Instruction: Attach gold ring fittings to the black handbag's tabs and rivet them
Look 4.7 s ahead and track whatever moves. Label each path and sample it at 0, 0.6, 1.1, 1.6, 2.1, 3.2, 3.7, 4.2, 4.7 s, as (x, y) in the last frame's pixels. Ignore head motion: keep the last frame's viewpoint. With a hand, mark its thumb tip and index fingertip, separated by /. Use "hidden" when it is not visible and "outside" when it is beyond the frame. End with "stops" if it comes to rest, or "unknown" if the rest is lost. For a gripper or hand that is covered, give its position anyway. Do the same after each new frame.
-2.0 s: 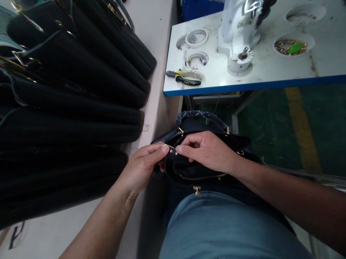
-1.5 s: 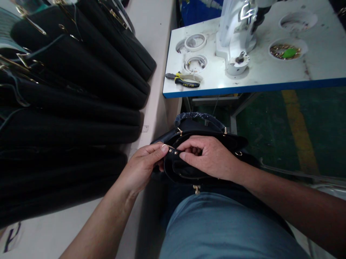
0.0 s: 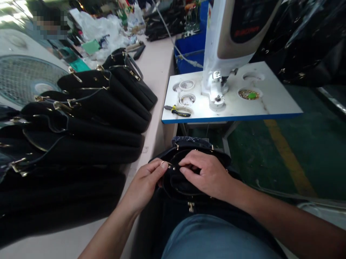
black handbag with gold fittings: (192, 176) (199, 177) (219, 189) (228, 201) (223, 235) (216, 171) (209, 169) (188, 171) (197, 180)
left hand: (169, 163)/(170, 176) (180, 172)/(180, 175) (207, 195)/(214, 167) (208, 194)/(222, 166) (197, 176)/(199, 162) (231, 171)/(225, 161) (227, 169)/(221, 159) (219, 206)/(218, 179) unknown
right hand: (184, 168)/(179, 168) (188, 181)/(182, 177) (213, 190)/(215, 172) (228, 204)/(210, 175) (267, 212)/(226, 219) (240, 168)/(233, 161) (236, 167)/(223, 162) (228, 187)/(214, 185) (224, 170)/(216, 170)

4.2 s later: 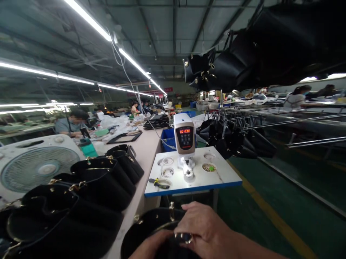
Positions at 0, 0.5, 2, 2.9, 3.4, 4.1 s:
black handbag with gold fittings: (159, 234) outside (181, 237) (201, 236) (196, 217) (189, 193)
right hand: (181, 243)/(175, 245) (197, 245)/(190, 247) (198, 230)/(191, 224) (207, 208)/(210, 216) (199, 190)/(207, 198) (187, 170)/(192, 176)

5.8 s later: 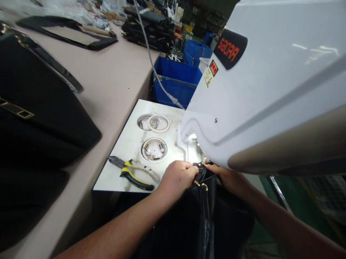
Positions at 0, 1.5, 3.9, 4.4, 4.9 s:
black handbag with gold fittings: (200, 216) (200, 218) hidden outside hidden
right hand: (208, 165)/(201, 164) (207, 166)/(205, 176) unknown

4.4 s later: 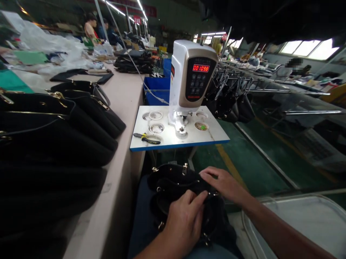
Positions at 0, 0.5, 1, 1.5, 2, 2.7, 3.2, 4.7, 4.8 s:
black handbag with gold fittings: (181, 196) (192, 204) (190, 203) (188, 199) (195, 189) stops
left hand: (200, 208)/(210, 194) (213, 224)/(226, 215) (224, 243)/(233, 239) (213, 228)/(226, 220) (213, 202)/(219, 196) (211, 214)/(213, 207) (213, 214)/(216, 205) (213, 213)/(213, 205) (213, 214)/(213, 207)
right hand: (201, 175)/(199, 178) (217, 202)/(210, 194) (220, 227)/(210, 223) (219, 207)/(210, 201) (226, 195)/(220, 194) (224, 214)/(222, 211) (224, 213)/(222, 210) stops

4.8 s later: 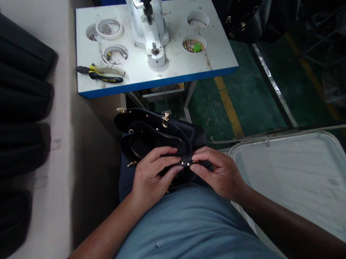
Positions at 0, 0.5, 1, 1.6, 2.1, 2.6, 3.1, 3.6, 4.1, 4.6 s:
left hand: (181, 166)/(182, 161) (186, 169)/(186, 161) (193, 176)/(192, 169) (196, 176)/(193, 168) (194, 175)/(192, 165) (191, 173)/(190, 166) (182, 177)/(181, 172) (175, 178)/(182, 176) (178, 172)/(180, 170) (175, 165)/(175, 160)
right hand: (192, 165)/(190, 163) (198, 165)/(194, 165) (198, 169)/(208, 174) (202, 167)/(207, 173) (205, 163)/(210, 172) (196, 175)/(201, 173) (190, 179)/(190, 178) (186, 179)/(189, 177) (186, 175)/(188, 172) (195, 161)/(195, 162)

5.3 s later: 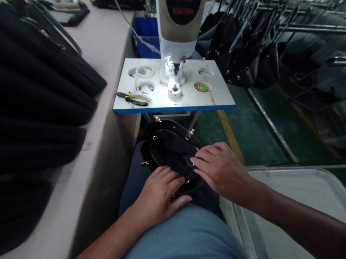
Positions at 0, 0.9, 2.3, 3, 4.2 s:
black handbag with gold fittings: (174, 157) (172, 168) (161, 163) (158, 167) (151, 178)
left hand: (192, 200)/(189, 181) (147, 152)/(144, 155) (136, 182)/(134, 176) (127, 179)/(124, 176) (128, 178)/(129, 171)
right hand: (197, 168)/(192, 162) (209, 165)/(208, 163) (201, 143)/(200, 137) (191, 153)/(185, 143) (136, 169)/(111, 153)

